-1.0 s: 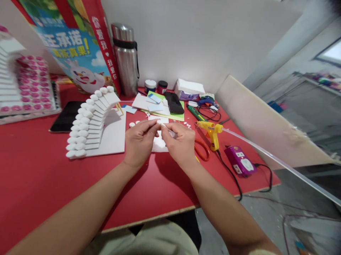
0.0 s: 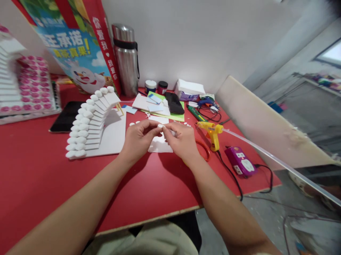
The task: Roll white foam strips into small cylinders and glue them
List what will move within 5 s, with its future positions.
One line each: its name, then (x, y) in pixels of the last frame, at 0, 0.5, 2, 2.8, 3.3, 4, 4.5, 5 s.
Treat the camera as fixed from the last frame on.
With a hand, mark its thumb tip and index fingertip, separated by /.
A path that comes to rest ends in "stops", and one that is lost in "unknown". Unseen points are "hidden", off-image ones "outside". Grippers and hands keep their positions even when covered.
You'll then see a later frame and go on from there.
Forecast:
right hand: (161, 127)/(161, 134) (165, 121)/(161, 128) (163, 128)/(159, 133) (164, 128)/(162, 132) (162, 129)/(158, 131) (160, 128)/(161, 133) (166, 120)/(160, 124) (162, 129)/(164, 136)

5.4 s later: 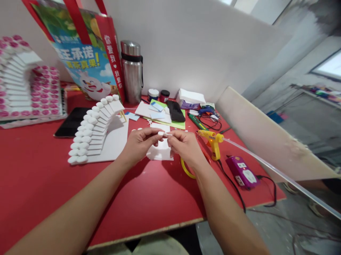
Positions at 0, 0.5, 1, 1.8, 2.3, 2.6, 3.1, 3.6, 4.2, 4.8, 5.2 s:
left hand: (163, 136)/(165, 134) (163, 135)/(164, 132) (166, 137)/(161, 134) (163, 136)/(164, 132) (162, 137)/(164, 133) (163, 137)/(164, 133) (165, 138)/(162, 131) (165, 139)/(160, 135) (162, 139)/(160, 139) (160, 136)/(164, 132) (163, 137)/(166, 132)
right hand: (165, 136)/(168, 144) (164, 134)/(167, 144) (164, 138)/(160, 141) (165, 134)/(164, 136) (164, 136)/(161, 136) (162, 135)/(162, 137) (166, 136)/(164, 141) (165, 138)/(159, 140) (162, 139)/(158, 142) (168, 126)/(165, 136) (166, 133)/(167, 137)

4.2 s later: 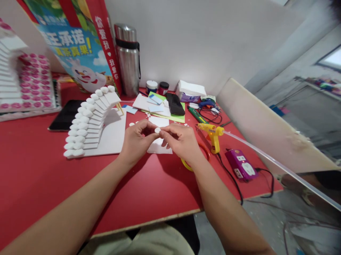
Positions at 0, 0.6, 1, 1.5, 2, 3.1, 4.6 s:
white foam strip roll: (158, 130) (160, 127) (160, 128) (160, 127) (159, 129) (161, 130) (156, 122)
yellow hot glue gun: (213, 133) (213, 133) (213, 133) (213, 133) (213, 133) (213, 133) (215, 121)
left hand: (161, 132)/(158, 132) (159, 129)/(163, 125) (161, 130)/(165, 125) (160, 130)/(164, 124) (159, 130)/(165, 128) (165, 133)/(162, 130) (157, 125)/(154, 125)
right hand: (160, 132)/(157, 135) (166, 119)/(163, 129) (164, 126)/(166, 130) (161, 130)/(166, 127) (158, 128)/(163, 132) (163, 129)/(163, 128) (201, 129)/(202, 127)

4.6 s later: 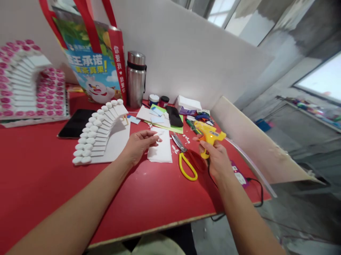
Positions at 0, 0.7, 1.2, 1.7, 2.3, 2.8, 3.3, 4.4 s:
white foam strip roll: (159, 134) (153, 133) (154, 133) (155, 132) (155, 132) (156, 132) (156, 133) (164, 138)
yellow hot glue gun: (210, 135) (176, 144) (177, 144) (179, 143) (177, 146) (178, 145) (189, 140) (209, 143)
left hand: (161, 136)/(157, 136) (160, 136)/(155, 133) (159, 135)/(155, 133) (159, 135)/(154, 132) (158, 133)/(154, 134) (159, 134)/(154, 134) (159, 135)/(155, 133) (167, 143)/(163, 138)
right hand: (198, 141)/(199, 140) (169, 148)/(171, 154) (170, 148)/(169, 151) (171, 147)/(171, 151) (169, 149)/(169, 151) (170, 148)/(169, 148) (182, 142)/(181, 149) (205, 153)/(214, 146)

